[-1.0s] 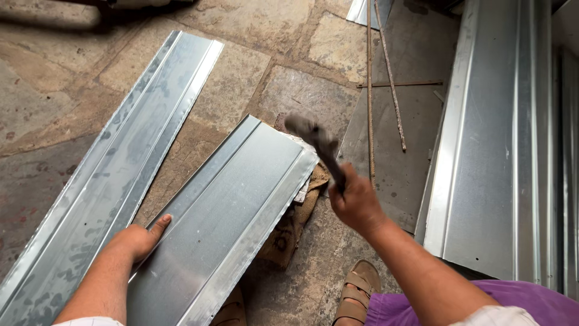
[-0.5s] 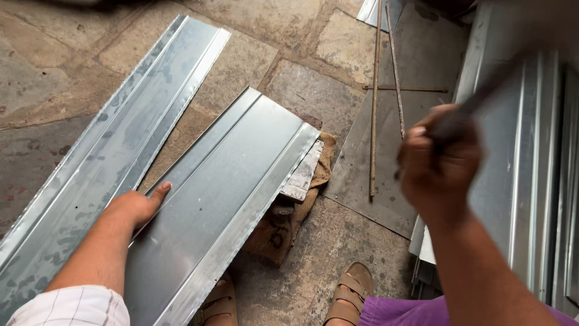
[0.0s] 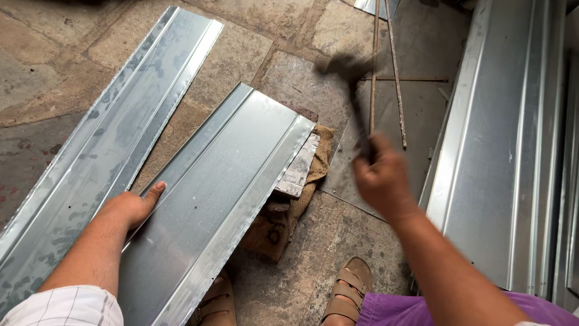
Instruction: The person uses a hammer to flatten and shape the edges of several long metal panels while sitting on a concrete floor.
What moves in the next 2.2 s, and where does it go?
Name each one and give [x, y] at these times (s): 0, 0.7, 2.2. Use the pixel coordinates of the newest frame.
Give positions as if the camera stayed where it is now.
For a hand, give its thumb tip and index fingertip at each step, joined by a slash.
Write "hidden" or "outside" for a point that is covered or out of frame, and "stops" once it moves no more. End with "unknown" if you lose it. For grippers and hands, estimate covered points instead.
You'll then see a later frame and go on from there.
hammer with dark handle: [355, 98] [426, 108] [354, 133]
long galvanized metal panel: [214, 199] [221, 196] [226, 185]
left hand: [164, 183]/[131, 200] [168, 182]/[138, 202] [177, 168]/[150, 190]
right hand: [360, 157]/[361, 154] [364, 155]/[371, 153] [359, 176]/[362, 175]

